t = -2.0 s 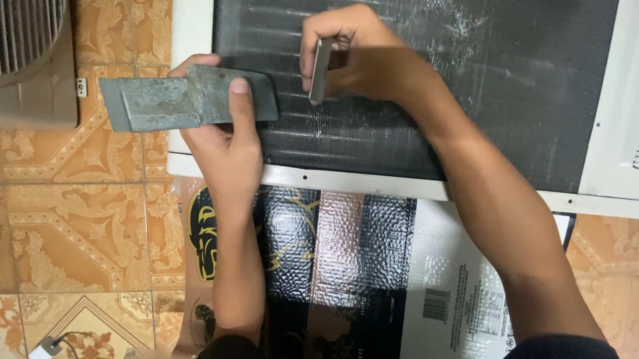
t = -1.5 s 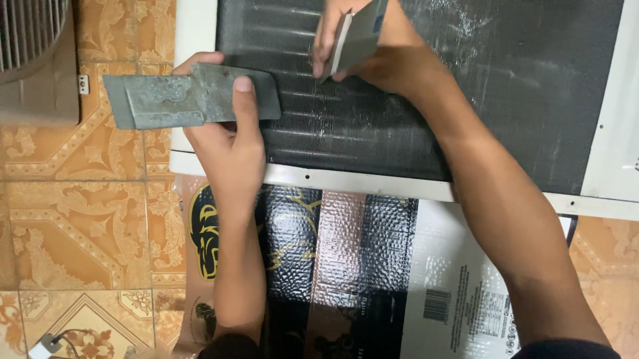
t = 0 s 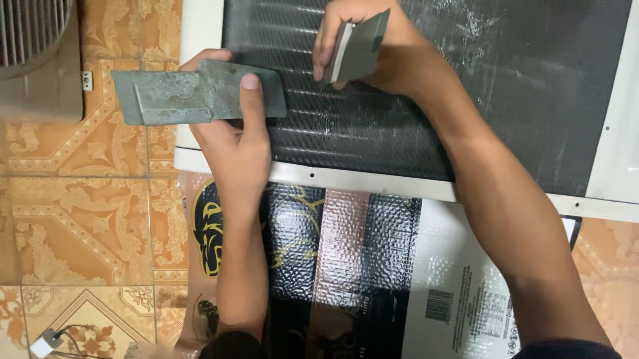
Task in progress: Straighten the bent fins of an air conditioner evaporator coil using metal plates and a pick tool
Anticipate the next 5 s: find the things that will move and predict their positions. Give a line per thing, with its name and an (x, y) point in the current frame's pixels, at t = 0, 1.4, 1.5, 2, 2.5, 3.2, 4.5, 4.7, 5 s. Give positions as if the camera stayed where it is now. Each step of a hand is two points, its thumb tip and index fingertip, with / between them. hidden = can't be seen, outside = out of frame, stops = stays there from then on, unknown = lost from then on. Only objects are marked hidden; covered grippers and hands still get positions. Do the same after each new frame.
metal plate with white tape band: (348, 50) (342, 51) (339, 51) (336, 59) (330, 71) (335, 63) (322, 71) (304, 65) (303, 68)
right hand: (311, 60)/(328, 57) (307, 71)/(322, 61) (308, 78)/(323, 60) (307, 78)/(320, 63) (322, 88)/(320, 72) (314, 86)/(322, 66) (310, 99)/(318, 75) (292, 98)/(307, 73) (286, 97)/(307, 75)

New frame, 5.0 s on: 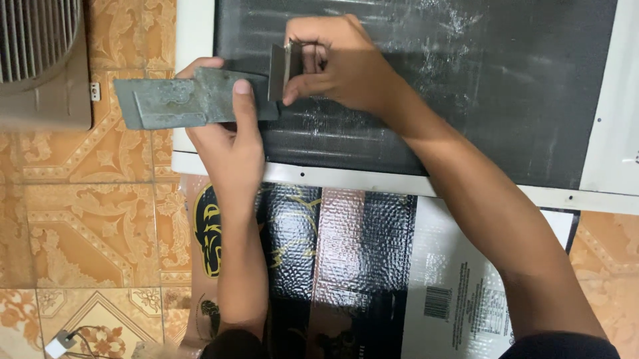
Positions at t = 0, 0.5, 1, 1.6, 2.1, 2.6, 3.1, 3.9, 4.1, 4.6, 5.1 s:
weathered gray-green metal plate: (196, 100) (196, 98) (194, 99) (191, 99) (190, 99) (32, 171) hidden hidden hidden (167, 87) (225, 79)
metal plate with white tape band: (285, 71) (305, 50) (302, 64) (304, 67) (305, 64) (326, 38) (344, 5) (336, 36) (334, 41) (340, 72) (363, 22)
left hand: (235, 80)/(221, 66) (233, 82)/(221, 66) (233, 82)/(219, 67) (229, 81)/(216, 68) (227, 83)/(214, 66) (77, 118)/(49, 111) (153, 100)/(112, 91) (156, 116)/(104, 104) (150, 119)/(92, 104) (199, 60)/(222, 32) (254, 56)/(262, 48)
right hand: (269, 99)/(289, 78) (294, 92)/(302, 56) (293, 98)/(301, 72) (293, 94)/(296, 74) (298, 100)/(300, 72) (312, 75)/(308, 53) (332, 37)/(329, 27) (314, 81)/(319, 55) (316, 87)/(318, 59) (313, 108)/(322, 79) (307, 70)/(316, 31)

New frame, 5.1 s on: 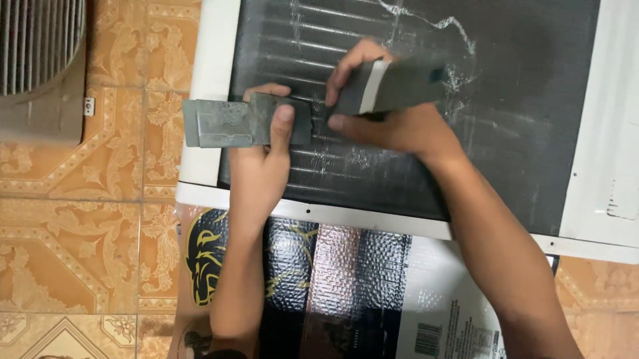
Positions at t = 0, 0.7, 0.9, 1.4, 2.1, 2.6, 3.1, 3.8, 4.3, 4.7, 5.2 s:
metal plate with white tape band: (384, 86) (358, 105) (358, 105) (355, 125) (359, 121) (346, 118) (365, 100) (361, 109) (358, 111) (345, 112) (363, 93)
right hand: (329, 121)/(341, 89) (315, 137)/(316, 103) (317, 137)/(314, 105) (309, 151)/(323, 127) (315, 144)/(326, 122) (306, 151)/(318, 123) (319, 130)/(329, 108) (318, 139)/(328, 119) (317, 140)/(326, 120) (307, 151)/(319, 123) (317, 133)/(330, 103)

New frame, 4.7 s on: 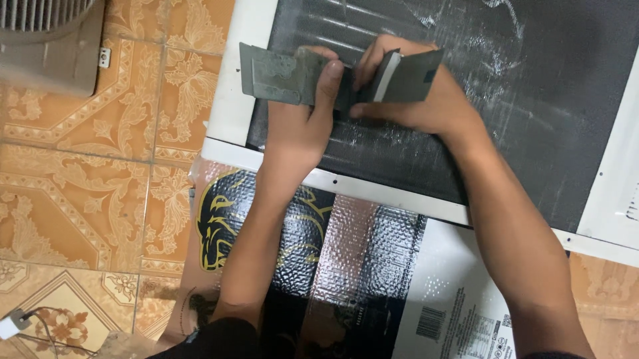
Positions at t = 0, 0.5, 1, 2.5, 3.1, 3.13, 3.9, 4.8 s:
metal plate with white tape band: (394, 78) (420, 58) (410, 72) (447, 59) (416, 72) (416, 74) (423, 70) (418, 85)
right hand: (347, 116)/(365, 87) (363, 96)/(383, 65) (360, 106)/(375, 78) (378, 92)/(401, 71) (367, 105)/(384, 85) (367, 106)/(384, 86) (369, 105)/(387, 84) (378, 115)/(388, 96)

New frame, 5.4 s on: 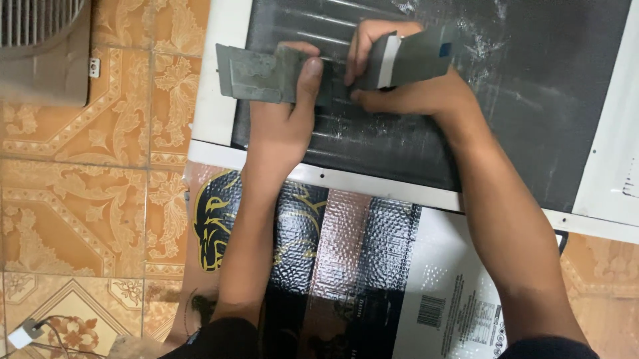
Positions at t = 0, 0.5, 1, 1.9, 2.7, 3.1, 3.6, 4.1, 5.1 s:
weathered gray-green metal plate: (275, 76) (274, 75) (276, 76) (284, 78) (285, 78) (284, 76) (283, 75) (290, 76) (291, 79)
metal plate with white tape band: (397, 60) (392, 71) (423, 60) (388, 100) (373, 93) (362, 104) (364, 104) (385, 97) (367, 121)
left hand: (308, 60)/(315, 56) (309, 63)/(315, 55) (313, 62)/(322, 58) (320, 69)/(325, 65) (319, 67)/(325, 69) (315, 68)/(324, 72) (316, 69)/(324, 74) (328, 68)/(331, 67) (327, 68)/(334, 65)
right hand: (352, 94)/(365, 78) (356, 102)/(363, 85) (360, 102)/(382, 80) (345, 134)/(356, 116) (349, 134)/(331, 98) (347, 139)/(331, 112) (365, 117)/(346, 115) (371, 98)/(362, 109) (388, 112)/(353, 118)

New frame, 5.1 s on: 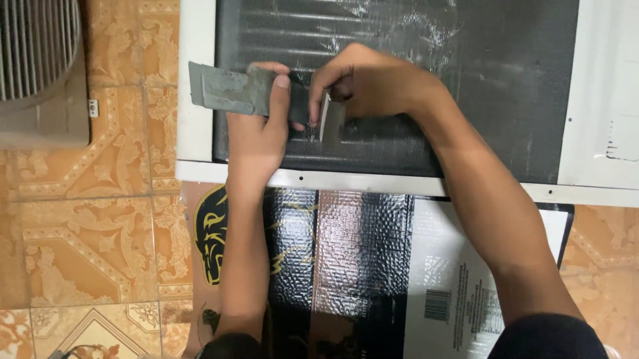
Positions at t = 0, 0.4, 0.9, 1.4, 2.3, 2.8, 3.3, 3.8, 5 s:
weathered gray-green metal plate: (249, 93) (250, 93) (250, 95) (250, 95) (248, 94) (248, 94) (251, 97) (380, 149) (403, 142)
metal plate with white tape band: (330, 122) (319, 124) (327, 122) (330, 128) (330, 116) (326, 124) (454, 24) (550, 127) (524, 144)
left hand: (279, 78)/(287, 74) (279, 78)/(288, 76) (281, 78)/(288, 78) (281, 79)/(287, 77) (278, 80)/(286, 77) (278, 80)/(287, 79) (283, 80)/(291, 79) (424, 143)/(427, 123) (451, 158)/(436, 133)
right hand: (349, 110)/(316, 121) (335, 123)/(310, 128) (346, 118)/(320, 123) (344, 122)/(317, 127) (335, 117)/(312, 123) (349, 119)/(314, 129) (414, 50)/(418, 45) (501, 125)/(515, 108) (515, 111)/(495, 129)

